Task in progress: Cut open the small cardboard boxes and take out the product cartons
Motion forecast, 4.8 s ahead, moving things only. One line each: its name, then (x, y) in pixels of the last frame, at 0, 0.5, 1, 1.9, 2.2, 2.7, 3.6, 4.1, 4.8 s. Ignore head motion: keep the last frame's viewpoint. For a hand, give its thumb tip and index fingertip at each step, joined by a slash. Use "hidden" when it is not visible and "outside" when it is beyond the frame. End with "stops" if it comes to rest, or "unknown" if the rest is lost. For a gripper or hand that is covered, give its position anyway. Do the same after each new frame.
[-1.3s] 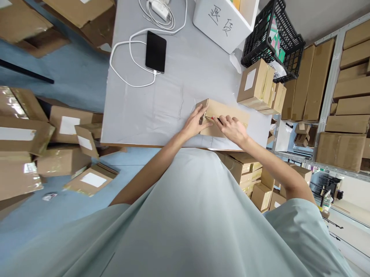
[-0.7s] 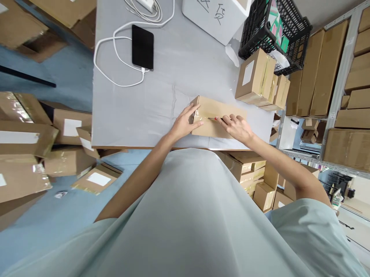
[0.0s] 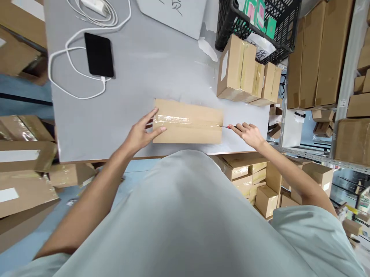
small brown cardboard box: (188, 122) (181, 124) (175, 125) (205, 126) stops
red and black utility knife: (231, 128) (226, 132) (218, 132) (233, 121) (234, 126) (190, 138) (180, 133) (182, 146) (180, 136)
right hand: (240, 130)/(229, 126) (227, 134)/(225, 131) (214, 126)/(214, 129) (230, 124)/(233, 114) (229, 129)/(236, 118) (188, 144)/(191, 128) (186, 150)/(186, 129) (188, 158)/(187, 139) (188, 151)/(186, 129)

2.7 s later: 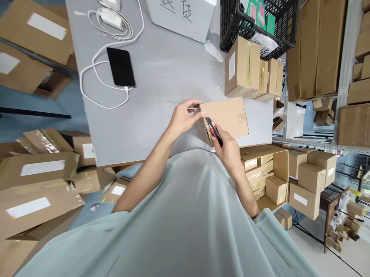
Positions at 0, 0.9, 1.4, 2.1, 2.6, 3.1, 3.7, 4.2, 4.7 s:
red and black utility knife: (215, 132) (207, 128) (211, 139) (208, 131) (207, 129) (207, 129) (211, 134) (221, 154) (252, 130)
left hand: (204, 113)/(203, 104) (204, 115)/(204, 106) (205, 115)/(203, 107) (205, 114)/(203, 106) (205, 114)/(202, 106) (206, 113)/(203, 106) (206, 113)/(203, 106) (205, 113)/(202, 105) (238, 121)/(235, 108)
right hand: (215, 137)/(215, 124) (215, 142)/(211, 125) (218, 149)/(213, 133) (216, 143)/(211, 125) (215, 142)/(210, 124) (216, 143)/(209, 124) (214, 145)/(208, 128) (225, 161)/(223, 146) (251, 132)/(253, 126)

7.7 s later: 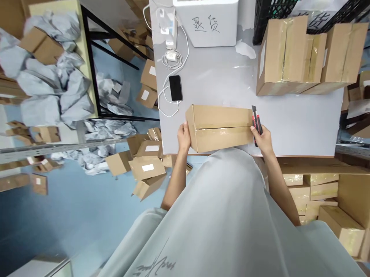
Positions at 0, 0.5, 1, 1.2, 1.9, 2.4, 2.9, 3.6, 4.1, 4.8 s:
small brown cardboard box: (220, 128) (241, 129) (237, 128) (237, 128) (238, 128) (239, 129) (236, 128) (239, 130) (247, 129) (212, 137)
red and black utility knife: (256, 125) (277, 126) (229, 137) (226, 134) (220, 131) (238, 129) (303, 134) (275, 141) (288, 139) (238, 146)
right hand: (251, 126)/(256, 132) (270, 130)/(273, 133) (229, 140)/(232, 135) (226, 139)/(229, 134) (221, 133)/(226, 133) (232, 130)/(237, 130) (302, 133)/(303, 135) (274, 140)/(271, 143) (286, 140)/(282, 140) (231, 152)/(239, 145)

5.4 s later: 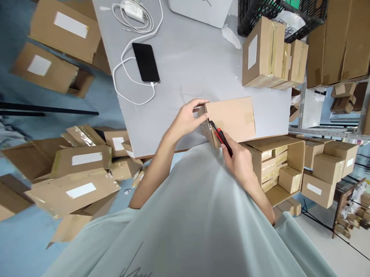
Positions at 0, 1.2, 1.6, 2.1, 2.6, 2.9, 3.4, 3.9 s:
small brown cardboard box: (228, 121) (235, 123) (234, 121) (236, 119) (234, 119) (234, 121) (236, 119) (239, 118)
red and black utility knife: (222, 138) (260, 150) (260, 132) (257, 122) (255, 118) (254, 131) (275, 134) (265, 123)
left hand: (209, 115)/(210, 103) (224, 119)/(224, 103) (254, 124)/(253, 116) (250, 123)/(250, 117) (248, 122)/(247, 118) (247, 123)/(246, 120) (246, 123)/(245, 120) (237, 119)/(234, 112)
right hand: (225, 146)/(222, 132) (265, 158)/(264, 143) (265, 142)/(264, 128) (263, 133)/(258, 120) (261, 133)/(255, 119) (264, 143)/(254, 133) (285, 138)/(279, 131) (265, 123)/(264, 125)

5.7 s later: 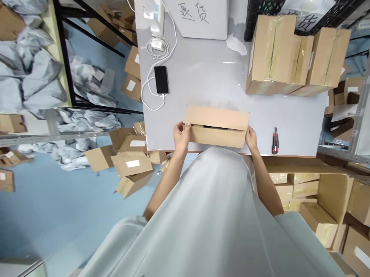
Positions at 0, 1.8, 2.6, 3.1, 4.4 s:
small brown cardboard box: (217, 127) (215, 121) (215, 123) (214, 125) (210, 125)
left hand: (189, 123)/(183, 123) (197, 149)/(187, 130) (176, 130)/(163, 115) (195, 128)/(192, 111) (207, 145)/(208, 124)
right hand: (247, 124)/(242, 129) (243, 87)/(246, 96) (257, 138)/(262, 131) (244, 135)/(239, 120) (232, 145)/(242, 119)

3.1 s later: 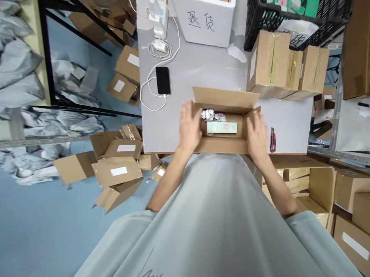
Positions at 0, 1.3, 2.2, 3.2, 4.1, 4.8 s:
green product carton: (222, 128) (231, 130) (235, 128) (219, 138) (207, 166) (244, 162)
left hand: (205, 126)/(203, 110) (220, 141)/(220, 121) (227, 148)/(222, 128) (208, 165)/(206, 134) (193, 181)/(204, 154) (237, 177)/(233, 151)
right hand: (251, 131)/(246, 119) (246, 139)/(255, 115) (241, 122)/(255, 99) (233, 134)/(255, 93) (223, 146)/(227, 131) (257, 144)/(254, 126)

